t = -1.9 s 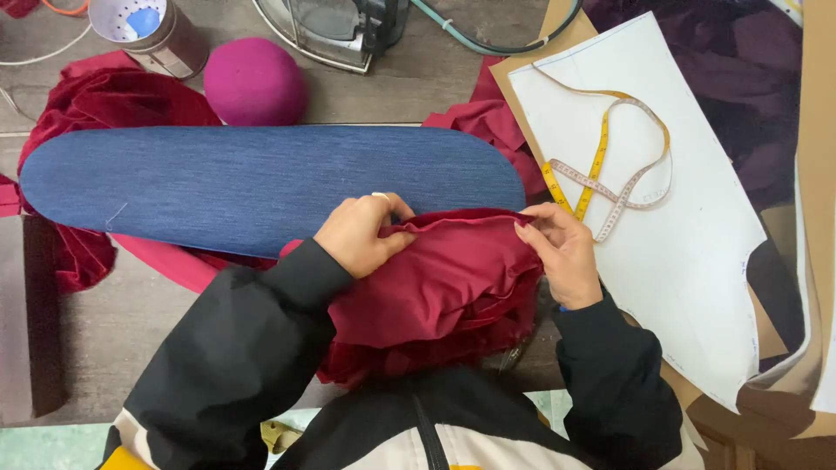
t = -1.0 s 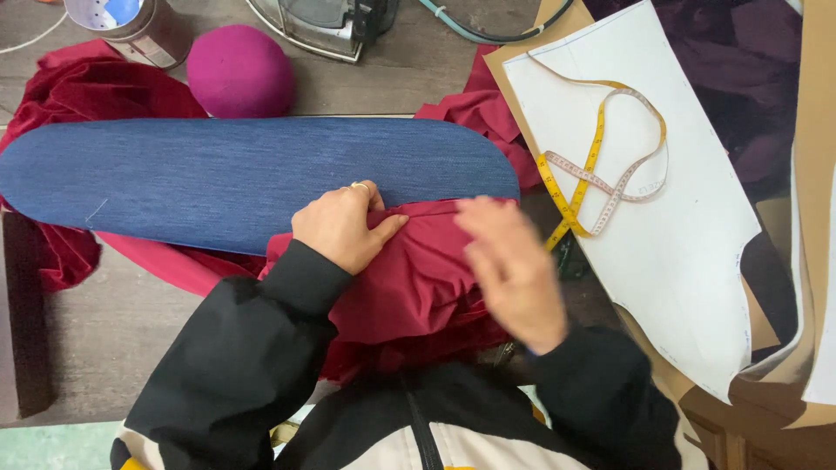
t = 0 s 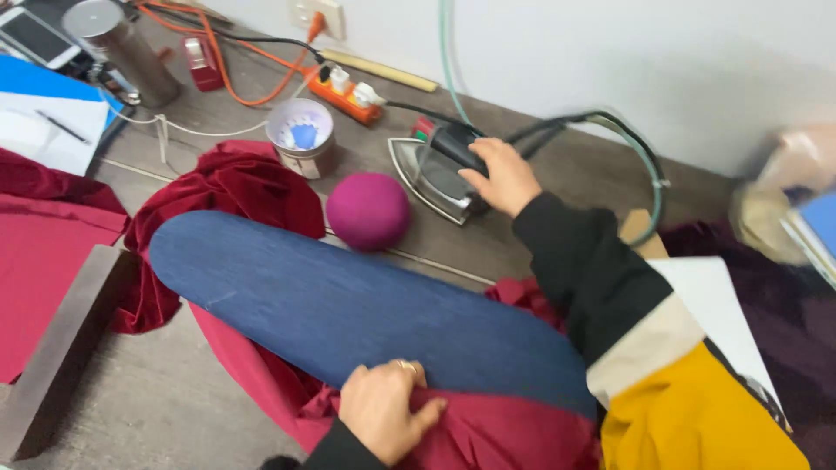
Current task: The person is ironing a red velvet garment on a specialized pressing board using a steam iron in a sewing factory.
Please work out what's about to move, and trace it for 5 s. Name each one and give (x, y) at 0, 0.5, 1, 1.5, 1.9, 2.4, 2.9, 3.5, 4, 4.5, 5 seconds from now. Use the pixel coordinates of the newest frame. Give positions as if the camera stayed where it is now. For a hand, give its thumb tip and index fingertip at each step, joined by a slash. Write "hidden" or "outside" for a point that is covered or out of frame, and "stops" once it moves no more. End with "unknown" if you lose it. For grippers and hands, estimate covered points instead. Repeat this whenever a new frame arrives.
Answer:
red velvet garment: (477, 437) (483, 445) outside outside outside outside outside outside outside (457, 446) (447, 460)
steam iron: (447, 167) (461, 181) (721, 417) outside outside (564, 449) outside (547, 448) outside (491, 225) (441, 201)
left hand: (442, 405)/(419, 394) (443, 393)/(419, 386) (437, 404)/(411, 398) (447, 402)/(414, 395) (442, 400)/(410, 400) (429, 398)/(404, 398) (426, 396)/(399, 397) (426, 397)/(398, 396) (422, 399)/(402, 391) (426, 402)/(402, 401) (422, 396)/(398, 395)
right hand: (462, 172)/(470, 148) (451, 157)/(474, 176) (768, 378)/outside outside outside outside/(595, 438) outside outside/(574, 406) (697, 439)/outside (487, 193)/(518, 214) (450, 182)/(462, 175)

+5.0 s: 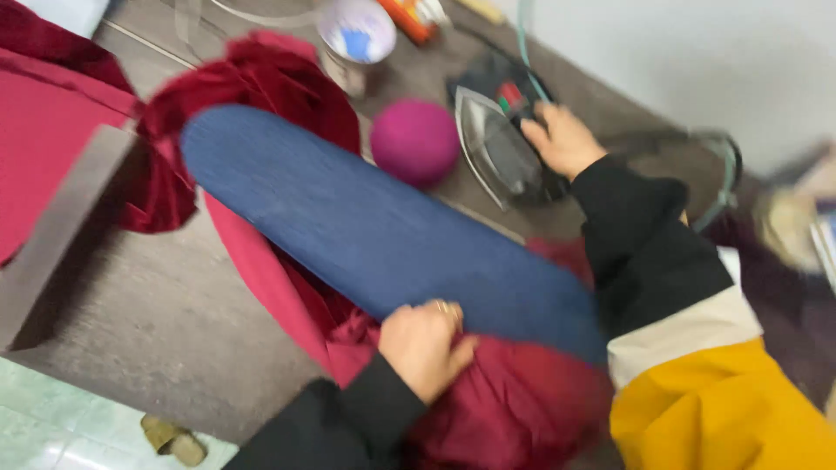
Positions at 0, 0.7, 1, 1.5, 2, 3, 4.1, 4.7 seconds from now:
red velvet garment: (496, 405) (472, 390) (458, 393) (473, 400) (464, 401) (469, 404) (490, 415) (475, 415)
steam iron: (507, 144) (561, 212) (561, 212) (561, 212) (561, 212) (561, 212) (514, 150) (672, 389)
left hand: (473, 341)/(449, 338) (477, 349)/(453, 339) (476, 349)/(454, 337) (491, 370)/(487, 360) (451, 375)/(449, 362) (490, 362)/(468, 346) (488, 354)/(453, 338) (481, 356)/(449, 347)
right hand: (523, 124)/(534, 119) (598, 378)/(609, 334) (552, 359)/(569, 316) (580, 397)/(592, 355) (591, 427)/(588, 425) (608, 415)/(625, 414) (507, 102)/(517, 135) (719, 399)/(703, 391)

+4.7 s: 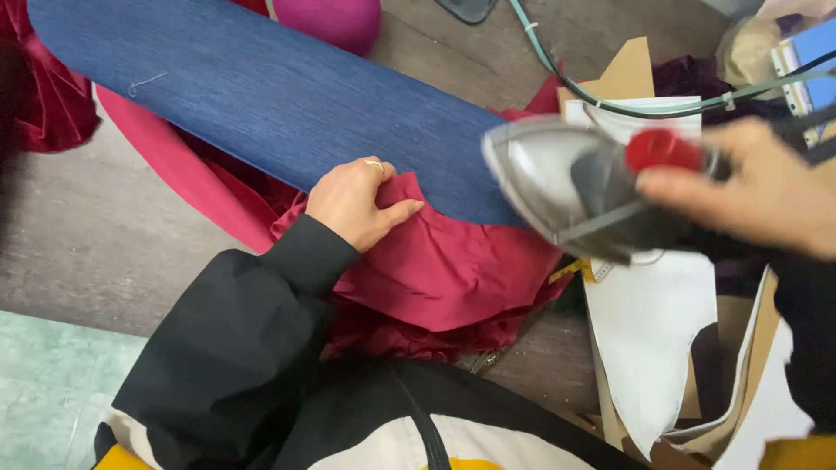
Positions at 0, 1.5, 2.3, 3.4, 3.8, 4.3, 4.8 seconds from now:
red velvet garment: (438, 281) (425, 273) (423, 272) (426, 282) (426, 282) (426, 282) (412, 263)
steam iron: (601, 185) (488, 204) (572, 233) outside (444, 31) stops
long dark wooden block: outside outside outside outside outside (376, 206) (257, 127)
left hand: (420, 202)/(387, 201) (374, 180)/(364, 186) (371, 183)/(362, 185) outside (16, 166)/outside (378, 249)/(418, 182) (262, 183)/(227, 107)
right hand: (646, 185)/(634, 188) (476, 238)/(558, 215) (580, 275)/(620, 254) outside outside (614, 203)/(601, 204) (570, 262)/(569, 235)

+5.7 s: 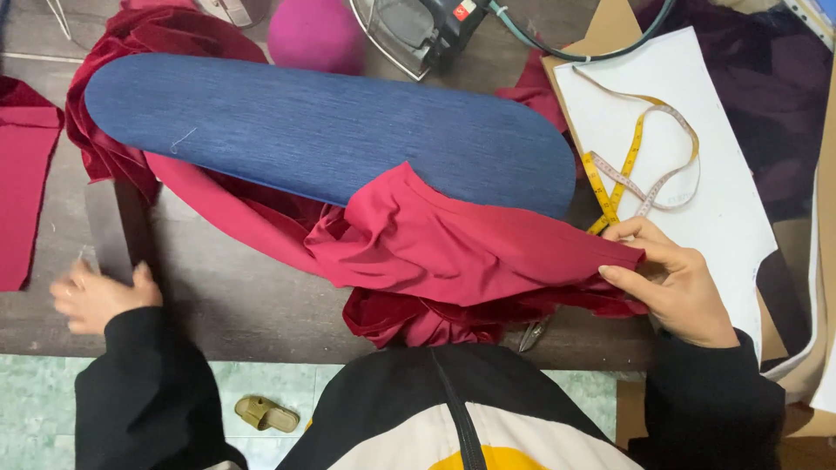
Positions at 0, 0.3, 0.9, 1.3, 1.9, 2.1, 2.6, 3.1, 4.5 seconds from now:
red velvet garment: (451, 255) (458, 266) (448, 276) (442, 279) (449, 264) (444, 248) (335, 219) (336, 223) (364, 259)
long dark wooden block: (120, 255) (124, 292) stops
left hand: (145, 262)/(83, 260) (431, 225)/(447, 174) (341, 257)/(365, 252) (337, 272)/(353, 270) (347, 236)/(336, 231) (323, 216)/(312, 208) (111, 87)/(88, 78) (233, 75)/(218, 80) (358, 291)/(345, 276)
right hand: (604, 270)/(594, 262) (593, 287)/(585, 272) (615, 288)/(593, 296) (601, 294)/(584, 303) (607, 235)/(606, 222) (615, 207)/(620, 204) (483, 168)/(470, 160) (415, 230)/(442, 174) (448, 248)/(431, 229)

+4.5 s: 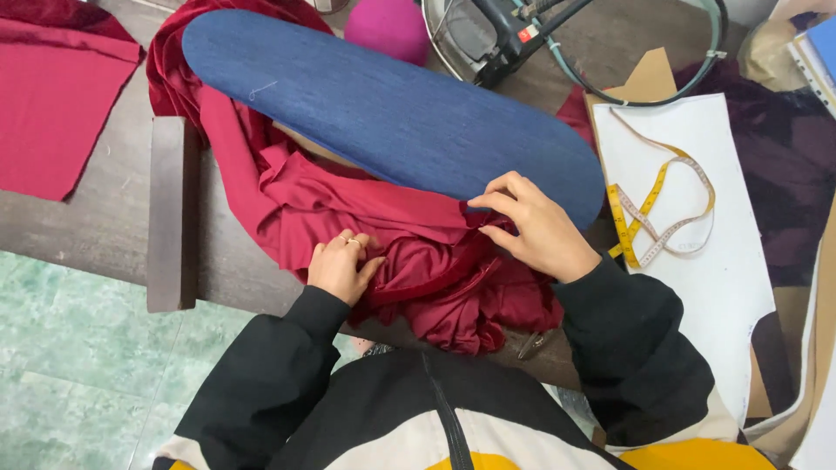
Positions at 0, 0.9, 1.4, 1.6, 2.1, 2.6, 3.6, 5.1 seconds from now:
red velvet garment: (385, 242) (443, 251) (443, 256) (446, 252) (447, 266) (456, 241) (434, 257) (334, 261)
left hand: (381, 264)/(372, 248) (440, 162)/(443, 164) (419, 264)/(411, 207) (376, 248)/(372, 218) (434, 257)/(440, 192) (461, 169)/(457, 175) (451, 184)/(444, 193) (154, 266)/(102, 260)
right hand: (485, 227)/(474, 207) (556, 259)/(541, 250) (540, 197)/(513, 191) (569, 186)/(537, 185) (500, 195)/(511, 235) (506, 228)/(515, 206) (498, 225)/(497, 219) (589, 204)/(586, 192)

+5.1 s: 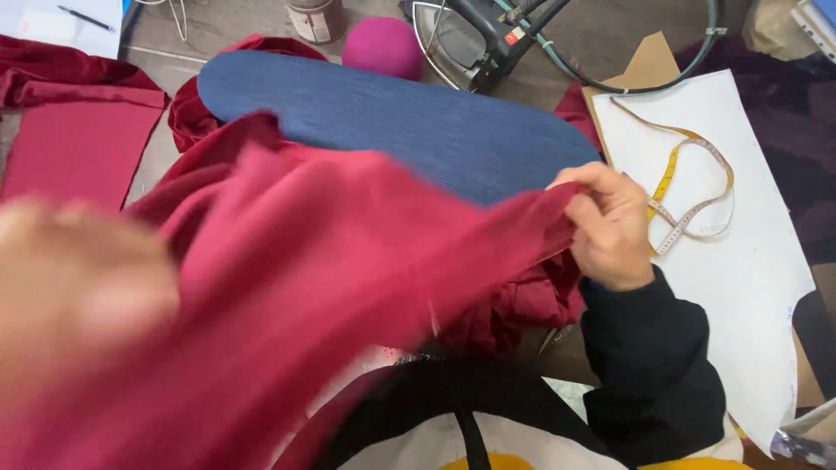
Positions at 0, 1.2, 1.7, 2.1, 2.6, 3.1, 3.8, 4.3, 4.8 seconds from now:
red velvet garment: (327, 261) (461, 229) (478, 232) (470, 225) (469, 222) (476, 216) (463, 202) (419, 188) (424, 199)
steam iron: (470, 42) (470, 42) (470, 42) (470, 42) (470, 42) (470, 42) (470, 42) (464, 28) (511, 37)
left hand: (170, 277)/(127, 274) (472, 185)/(478, 148) (473, 175)/(458, 180) (467, 141)/(444, 141) (466, 144)/(457, 127) (479, 193)/(494, 162) (460, 177)/(478, 143) (479, 198)/(499, 143) (479, 197)/(497, 150)
right hand: (572, 189)/(567, 177) (585, 200)/(589, 194) (575, 223)/(578, 218) (564, 202)/(560, 194) (561, 204)/(567, 194) (564, 199)/(562, 173) (524, 212)/(515, 169) (479, 17)/(486, 4) outside/(516, 18)

